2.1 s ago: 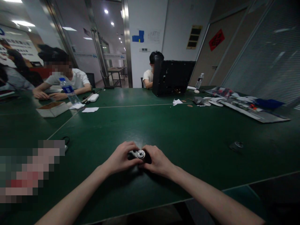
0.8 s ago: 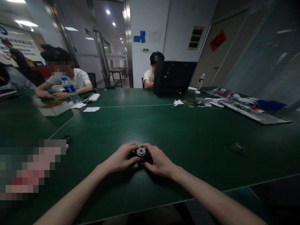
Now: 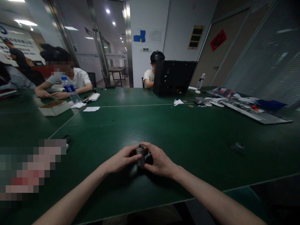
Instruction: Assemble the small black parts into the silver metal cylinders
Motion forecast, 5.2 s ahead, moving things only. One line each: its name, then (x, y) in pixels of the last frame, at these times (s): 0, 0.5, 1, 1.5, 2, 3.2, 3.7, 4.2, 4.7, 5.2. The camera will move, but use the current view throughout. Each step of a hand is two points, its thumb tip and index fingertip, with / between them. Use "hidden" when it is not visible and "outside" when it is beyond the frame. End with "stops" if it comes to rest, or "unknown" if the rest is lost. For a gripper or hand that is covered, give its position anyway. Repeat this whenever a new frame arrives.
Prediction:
left hand: (141, 155)/(145, 151) (142, 155)/(142, 149) (143, 162)/(148, 152) (144, 164)/(146, 152) (143, 162)/(145, 147) (143, 160)/(146, 149) (141, 157)/(145, 148) (141, 148)/(144, 147) (142, 151)/(144, 146) (143, 158)/(141, 145)
right hand: (143, 167)/(140, 145) (146, 164)/(141, 144) (142, 168)/(141, 148) (143, 169)/(142, 149) (143, 169)/(141, 149) (146, 166)/(139, 148) (146, 165)/(140, 147) (142, 161)/(140, 150) (143, 167)/(141, 148) (148, 162)/(141, 147)

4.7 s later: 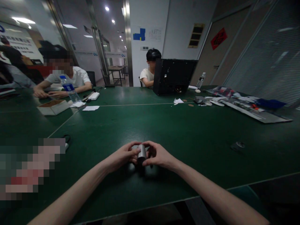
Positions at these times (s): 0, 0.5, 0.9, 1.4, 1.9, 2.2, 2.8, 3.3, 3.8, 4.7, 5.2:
large silver metal cylinder: (142, 154) (140, 154) (141, 154) (142, 152) (143, 151) (143, 151) (144, 151) (143, 151) (143, 151) (144, 148) (192, 154)
small black part: hidden hidden hidden hidden hidden hidden (145, 146) (151, 149) (150, 153) stops
left hand: (141, 150)/(143, 145) (142, 157)/(141, 144) (144, 161)/(143, 148) (144, 158)/(143, 153) (142, 154)/(144, 154) (142, 155)/(144, 153) (142, 155)/(144, 152) (141, 154)/(142, 152) (141, 154)/(142, 152) (136, 154)/(137, 151) (136, 155)/(136, 152)
right hand: (143, 166)/(140, 147) (147, 162)/(140, 146) (148, 159)/(141, 150) (144, 151)/(143, 149) (146, 147)/(144, 147) (145, 147)/(144, 147) (146, 145)/(145, 145) (152, 151)/(150, 151) (155, 153)/(149, 147) (144, 153)/(144, 146) unknown

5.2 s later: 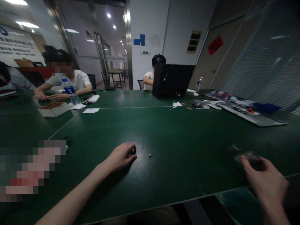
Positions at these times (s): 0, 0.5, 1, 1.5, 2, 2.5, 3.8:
large silver metal cylinder: (189, 154) (250, 161) stops
small black part: (150, 156) (150, 156) (149, 155) (146, 153) (144, 152) (144, 153) (257, 156)

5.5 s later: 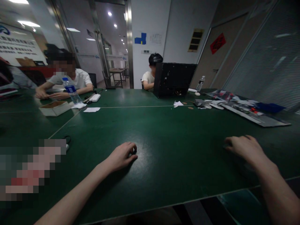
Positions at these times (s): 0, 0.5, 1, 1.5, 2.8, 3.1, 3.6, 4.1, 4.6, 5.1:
short silver metal cylinder: (229, 145) (156, 152) (145, 157) (144, 157) stops
small metal tool: (134, 149) (134, 150) (134, 150) (138, 154) stops
left hand: (137, 156)/(136, 153) (137, 156)/(137, 153) (137, 156)/(136, 153) (139, 159)/(139, 157) (141, 161)/(139, 160) (142, 160)/(139, 160) stops
right hand: (228, 145)/(225, 143) (160, 157)/(152, 143) (147, 164)/(141, 149) (145, 165)/(142, 155) (145, 164)/(142, 154) (144, 165)/(143, 156) (146, 163)/(144, 156) stops

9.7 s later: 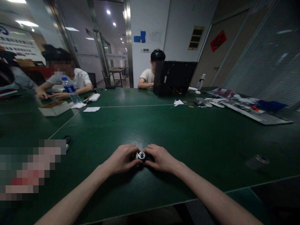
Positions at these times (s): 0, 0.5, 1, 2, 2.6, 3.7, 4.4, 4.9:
short silver metal cylinder: (142, 156) (142, 156) (142, 155) (142, 155) (142, 155) (141, 155) (141, 154) (165, 139)
small black part: hidden hidden hidden hidden hidden (148, 149) (147, 157) (147, 157)
right hand: (146, 163)/(144, 157) (146, 163)/(144, 157) (146, 163)/(143, 156) (147, 163)/(141, 151) (146, 162)/(144, 156) (150, 152)/(147, 151) (149, 160)/(145, 150) (166, 144)/(163, 137)

